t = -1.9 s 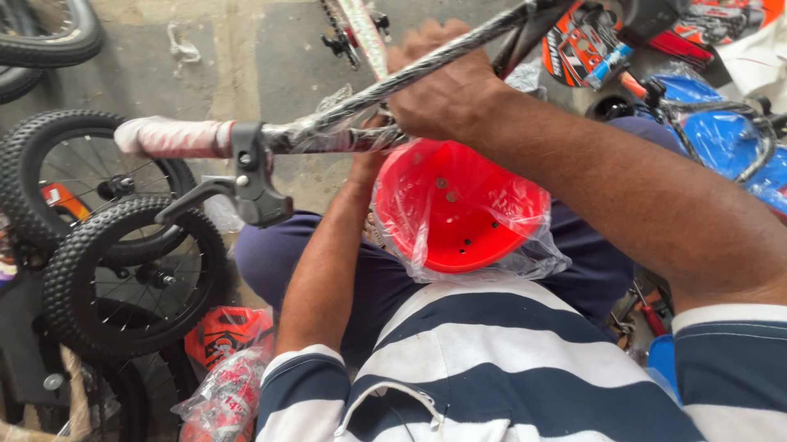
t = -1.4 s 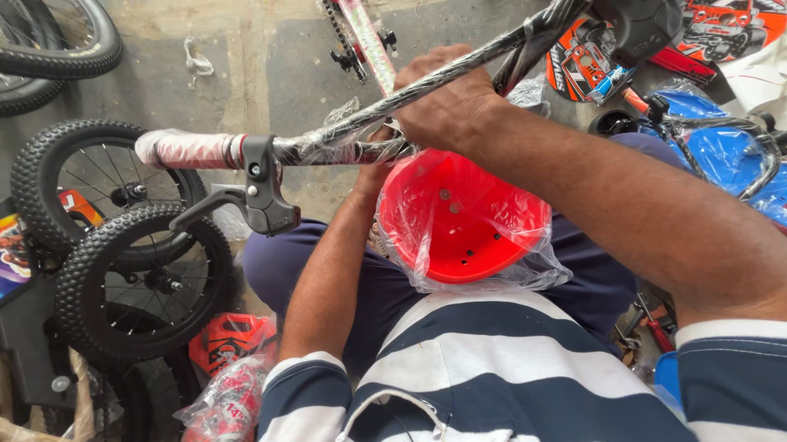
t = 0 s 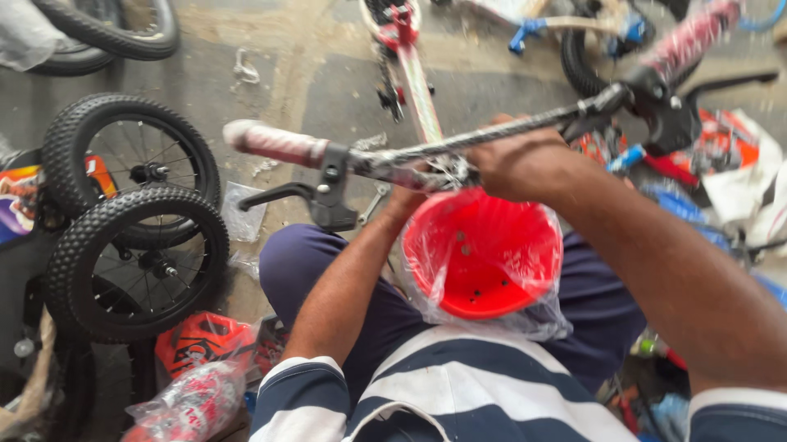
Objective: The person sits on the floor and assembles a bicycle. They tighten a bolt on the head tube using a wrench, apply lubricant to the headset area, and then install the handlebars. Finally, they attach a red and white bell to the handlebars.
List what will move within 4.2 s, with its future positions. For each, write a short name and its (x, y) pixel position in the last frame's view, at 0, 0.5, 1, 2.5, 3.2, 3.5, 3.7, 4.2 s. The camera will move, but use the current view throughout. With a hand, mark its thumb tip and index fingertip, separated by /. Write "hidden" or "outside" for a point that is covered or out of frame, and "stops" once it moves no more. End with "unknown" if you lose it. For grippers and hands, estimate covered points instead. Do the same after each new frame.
red and white child's bicycle with handlebar and basket: (437, 160) (438, 155) (449, 156) (430, 170) (430, 162) (424, 170) stops
left hand: (451, 181)/(448, 160) (458, 181)/(451, 158) (450, 183)/(445, 165) (467, 181)/(461, 170) (481, 188)/(475, 168) (477, 189)/(473, 175) (466, 191)/(459, 181) (436, 190)/(429, 168)
right hand: (490, 161)/(480, 155) (464, 144)/(470, 141) (458, 142)/(461, 133) (482, 176)/(486, 164) (471, 170)/(488, 152) (454, 145)/(478, 139) (458, 148)/(474, 142) (483, 206)/(496, 196)

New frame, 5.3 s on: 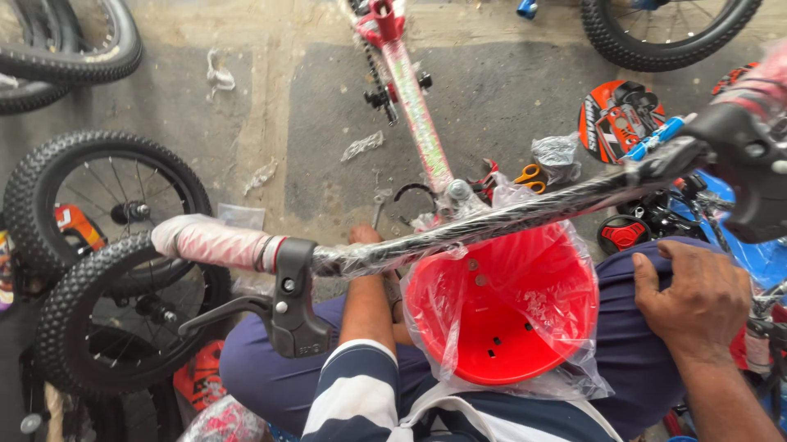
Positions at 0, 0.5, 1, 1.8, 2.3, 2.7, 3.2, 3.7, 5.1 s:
red and white child's bicycle with handlebar and basket: (455, 196) (455, 196) (455, 196) (455, 196) (406, 199) (410, 184) (415, 186) (413, 189) (412, 180)
small silver wrench: (378, 210) (378, 210) (382, 248) (395, 357) (586, 197) (471, 140) (457, 154) (472, 166) (454, 136)
left hand: (380, 245)/(375, 240) (380, 245)/(377, 242) (378, 243)/(377, 242) outside/(361, 413) (390, 240)/(379, 194) (429, 212)/(422, 173) (437, 200)/(427, 180) (433, 199)/(421, 179) (201, 276)/(158, 209)
right hand: (642, 260)/(666, 260) (627, 252)/(656, 252) (623, 256)/(656, 253) (399, 409)/(374, 368) (603, 226)/(588, 220) (497, 150)/(497, 138) (464, 143)/(462, 134) (495, 152)/(487, 154) (459, 111)/(458, 107)

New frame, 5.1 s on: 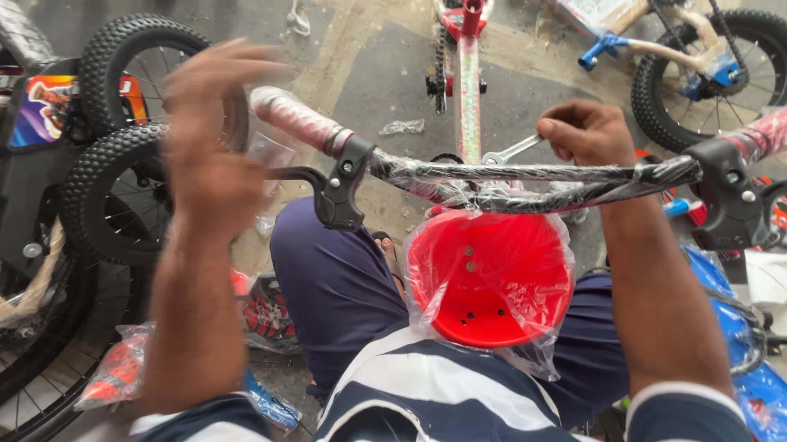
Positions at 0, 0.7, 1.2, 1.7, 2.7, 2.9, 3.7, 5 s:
red and white child's bicycle with handlebar and basket: (471, 169) (463, 162) hidden hidden (478, 151) (483, 149) (472, 153) (471, 158)
small silver wrench: (515, 149) hidden hidden hidden hidden hidden (524, 132) (522, 163)
left hand: (319, 153)/(294, 87) (383, 195)/(329, 151) unknown
right hand: (541, 119)/(539, 117) (577, 182)/(579, 176) (551, 217)/(550, 215) (494, 218)/(489, 216) (480, 229)/(475, 218) (485, 225)/(481, 213) (567, 114)/(566, 101) (569, 163)/(568, 154)

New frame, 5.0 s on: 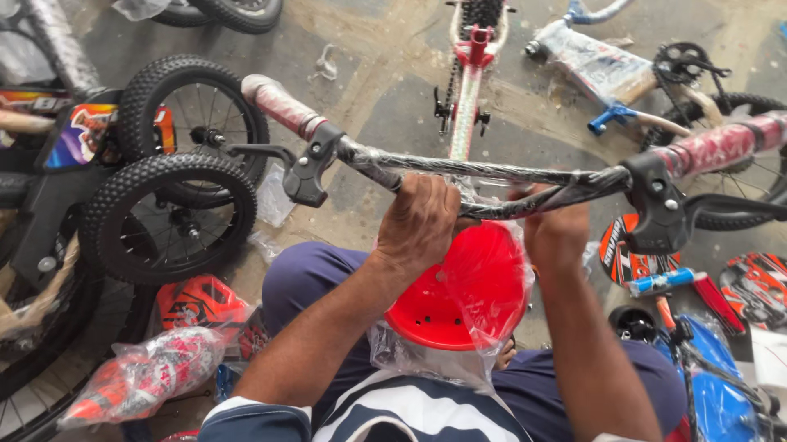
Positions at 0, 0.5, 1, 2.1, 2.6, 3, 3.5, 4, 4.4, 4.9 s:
red and white child's bicycle with handlebar and basket: (459, 182) (462, 182) (465, 178) (477, 180) (455, 205) (444, 208) (429, 207) (426, 204) stops
small silver wrench: (502, 185) (501, 167) (501, 150) (565, 218) (556, 219) (549, 220) (511, 171) hidden hidden hidden
left hand: (460, 208)/(436, 203) (477, 217)/(437, 204) (481, 221)/(440, 203) (476, 218)/(431, 201) (447, 238)/(418, 203) (444, 250)/(410, 219) (432, 251)/(401, 215) (443, 250)/(397, 227) (442, 249)/(401, 225) (439, 248)/(403, 224)
right hand: (539, 184)/(539, 176) (523, 149)/(524, 144) (520, 134)/(515, 129) (505, 257)/(513, 252) (530, 239)/(543, 237) (520, 219)/(527, 221) (511, 178)/(505, 177) (444, 185)/(444, 183) (437, 189)/(432, 175) (443, 203)/(453, 198)

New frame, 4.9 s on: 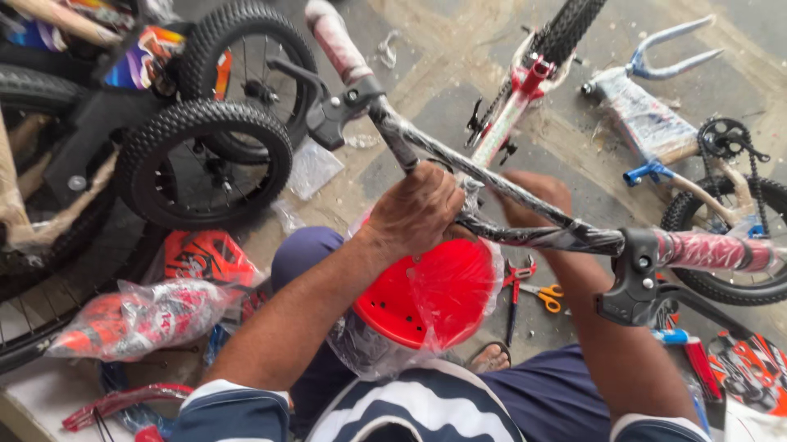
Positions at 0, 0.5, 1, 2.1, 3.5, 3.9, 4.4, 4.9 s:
right hand: (486, 188)/(496, 186) (479, 189)/(485, 165) (480, 166)/(480, 161) (480, 169)/(473, 159) (474, 161)/(472, 159) (479, 170)/(475, 151) (484, 166)/(485, 161) (474, 167)/(475, 159)

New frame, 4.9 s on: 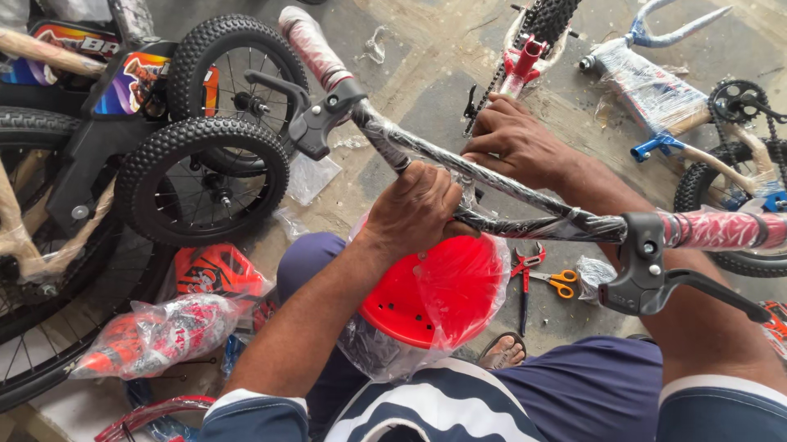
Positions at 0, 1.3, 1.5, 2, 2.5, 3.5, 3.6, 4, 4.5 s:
red and white child's bicycle with handlebar and basket: (465, 184) (440, 184) (424, 178) (427, 184) (367, 210) (480, 193) (485, 185) (469, 168) (469, 168)
small silver wrench: hidden (481, 291) (489, 296) (509, 307) (509, 307) (509, 307) (509, 307) hidden hidden
red tube in plastic wrap: (738, 345) (738, 345) (738, 345) (738, 345) (722, 353) (685, 339) (581, 319) (460, 312) (454, 296)
left hand: (480, 230)/(439, 196) (479, 239)/(436, 203) (474, 238)/(430, 204) (421, 260)/(409, 216) (322, 199)/(319, 178) (543, 254)/(526, 177) (533, 282)/(513, 218) (450, 329)/(446, 279) (436, 329)/(418, 292)
right hand: (471, 167)/(472, 158) (494, 303)/(496, 296) (503, 304)/(501, 298) (738, 344)/(742, 343) (717, 330)/(744, 341) (692, 358)/(724, 339) (618, 371)/(631, 331) (481, 321)/(473, 287) (453, 333)/(456, 311)

